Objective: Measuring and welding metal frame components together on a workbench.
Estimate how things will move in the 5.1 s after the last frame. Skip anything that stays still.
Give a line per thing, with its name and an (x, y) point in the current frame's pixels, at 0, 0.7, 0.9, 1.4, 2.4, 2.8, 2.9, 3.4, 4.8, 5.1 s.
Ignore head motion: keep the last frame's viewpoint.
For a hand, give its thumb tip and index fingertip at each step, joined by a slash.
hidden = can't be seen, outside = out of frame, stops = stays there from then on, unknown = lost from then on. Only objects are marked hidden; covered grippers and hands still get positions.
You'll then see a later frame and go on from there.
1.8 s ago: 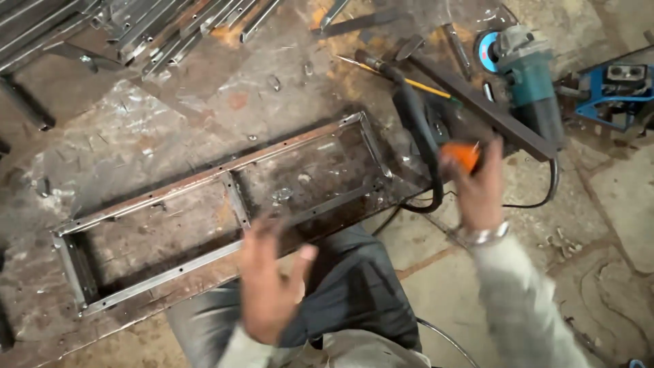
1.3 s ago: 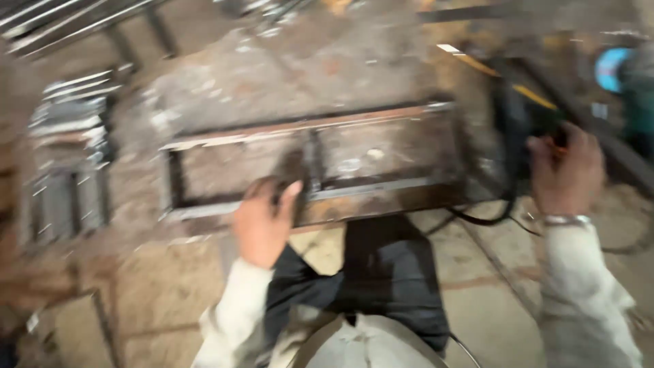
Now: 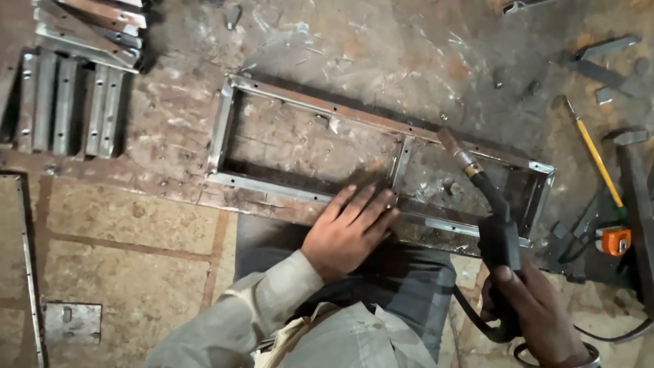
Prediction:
black MIG welding torch: (499, 240) (501, 243) (494, 244) (489, 239) (484, 237) (481, 234) (482, 235) (503, 231) (478, 312) (480, 313)
left hand: (382, 238)/(393, 210) (424, 181)/(420, 128) (424, 181)/(416, 131) (401, 172)/(377, 177) (398, 170)/(370, 174) (397, 170)/(371, 174) (396, 171)/(371, 174) (401, 172)/(372, 178) (383, 151)/(370, 166) (402, 171)/(375, 158)
right hand: (503, 269)/(491, 267) (503, 267)/(489, 260) (498, 273)/(485, 259) (500, 263)/(492, 276) (498, 266)/(487, 254) (495, 261)/(487, 263) (496, 260)/(487, 262) (514, 259)/(506, 271) (496, 344)/(483, 310) (492, 332)/(484, 313)

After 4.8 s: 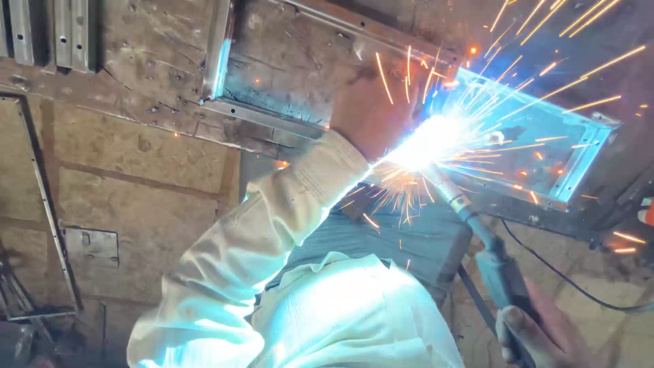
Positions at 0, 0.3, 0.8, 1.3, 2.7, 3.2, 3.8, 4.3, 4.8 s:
black MIG welding torch: (501, 278) (501, 278) (504, 271) (524, 260) (514, 257) (515, 256) (521, 257) (520, 258) (547, 227)
left hand: (420, 89)/(400, 108) (442, 116)/(409, 98) (359, 178)/(323, 184) (483, 320)/(534, 279) (470, 309)/(522, 270) (480, 311)/(524, 270) (480, 311)/(525, 270) (481, 302)/(527, 271) (505, 323)/(546, 253)
right hand: (514, 311)/(502, 275) (511, 298)/(502, 277) (513, 289)/(504, 268) (540, 295)/(534, 283) (532, 298)/(525, 271) (527, 291)/(515, 269) (538, 297)/(530, 282) (537, 299)/(523, 286) (560, 264)/(534, 266)

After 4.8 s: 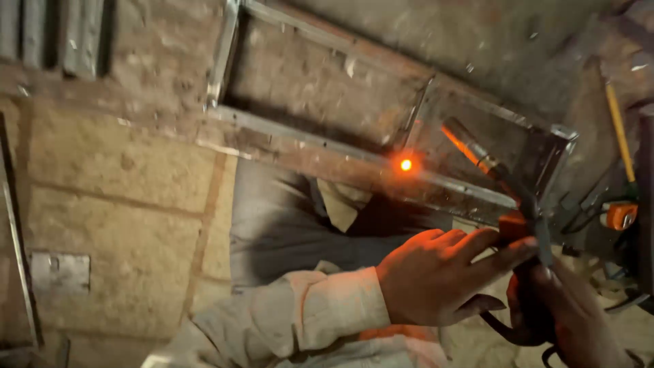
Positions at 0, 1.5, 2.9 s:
black MIG welding torch: (527, 233) (525, 201) (520, 199)
left hand: (499, 315)/(531, 244) (512, 275)/(525, 192) (509, 274)/(521, 190)
right hand: (541, 266)/(518, 271) (546, 228)/(523, 245) (545, 225)/(516, 225)

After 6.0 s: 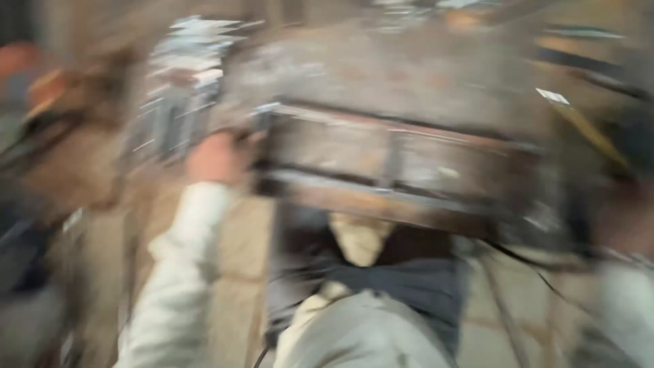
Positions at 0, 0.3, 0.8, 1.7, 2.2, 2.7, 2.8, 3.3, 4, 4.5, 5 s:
black MIG welding torch: hidden outside outside (597, 261) (590, 241) (591, 238) (592, 238) (612, 291) (584, 308) (583, 307) (636, 289)
rectangular steel frame with crossbar: (390, 156) (392, 163) (369, 153) (396, 160) stops
left hand: (264, 135)/(245, 140) (273, 137)/(246, 139) (274, 134)/(250, 133) (608, 314)/(594, 243) (592, 290)/(582, 220) (592, 298)/(579, 226) (592, 299)/(581, 225) (583, 350)/(598, 283) (565, 359)/(573, 307) (562, 367)/(569, 304) (541, 342)/(550, 291)
right hand: (594, 188)/(606, 186) (542, 201)/(552, 202) (622, 177)/outside (613, 271)/(581, 277) (595, 253)/(579, 262) (599, 252)/(584, 260) (597, 251)/(581, 264) (620, 311)/(590, 327) (592, 337)/(571, 351) (590, 336)/(569, 338) (640, 294)/(621, 302)

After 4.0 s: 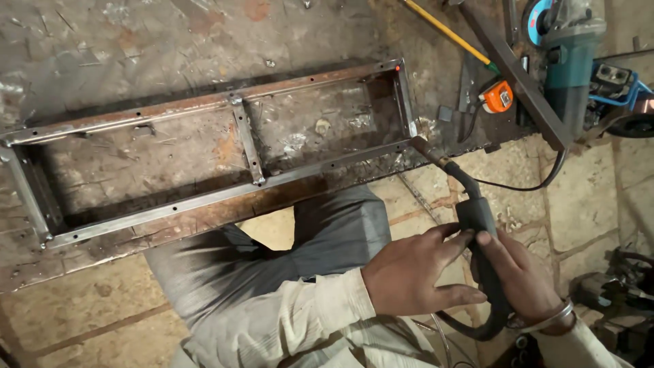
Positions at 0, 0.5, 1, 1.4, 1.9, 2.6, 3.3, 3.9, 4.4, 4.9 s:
black MIG welding torch: (476, 220) (476, 221) (504, 176) (453, 11) (450, 64) (464, 64) (468, 99) (493, 112) stops
rectangular steel frame with crossbar: (247, 140) (247, 140) (247, 140) (247, 140) (261, 139) (246, 112) (220, 120) (259, 152) outside outside
left hand: (481, 304)/(469, 232) (479, 306)/(465, 229) (456, 295)/(447, 226) (32, 215)/outside (79, 181)/(38, 189) outside outside outside outside outside
right hand: (487, 235)/(476, 249) (486, 236)/(471, 239) (511, 183)/(498, 190) (447, 26)/(475, 12) (446, 84)/(460, 67) (454, 89)/(476, 74) (448, 133)/(493, 104) (356, 158)/(378, 135) outside outside

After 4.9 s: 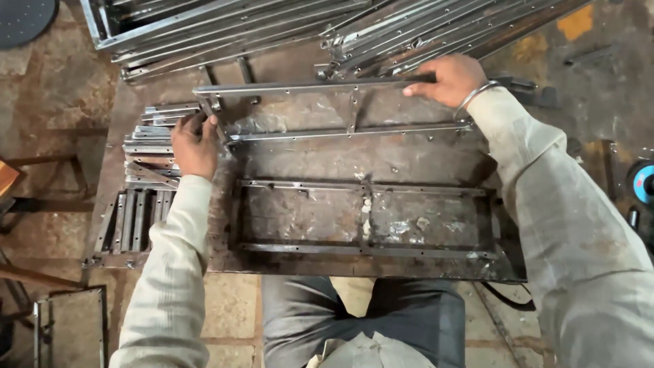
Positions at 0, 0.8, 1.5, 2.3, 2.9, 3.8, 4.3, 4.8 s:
black MIG welding torch: (582, 242) (582, 242) (582, 242) (618, 194) (557, 138) (540, 138) stops
left hand: (214, 119)/(205, 113) (177, 267)/(169, 256) (333, 265)/(327, 248) (481, 232)/(464, 210) (506, 161)/(472, 165) (506, 157)/(477, 173) (510, 153)/(484, 159) (511, 153)/(488, 164)
right hand: (405, 95)/(417, 78) (409, 84)/(422, 65) (560, 233)/(605, 229) (574, 233)/(567, 215) (546, 158)/(511, 164) (524, 159)/(500, 165) stops

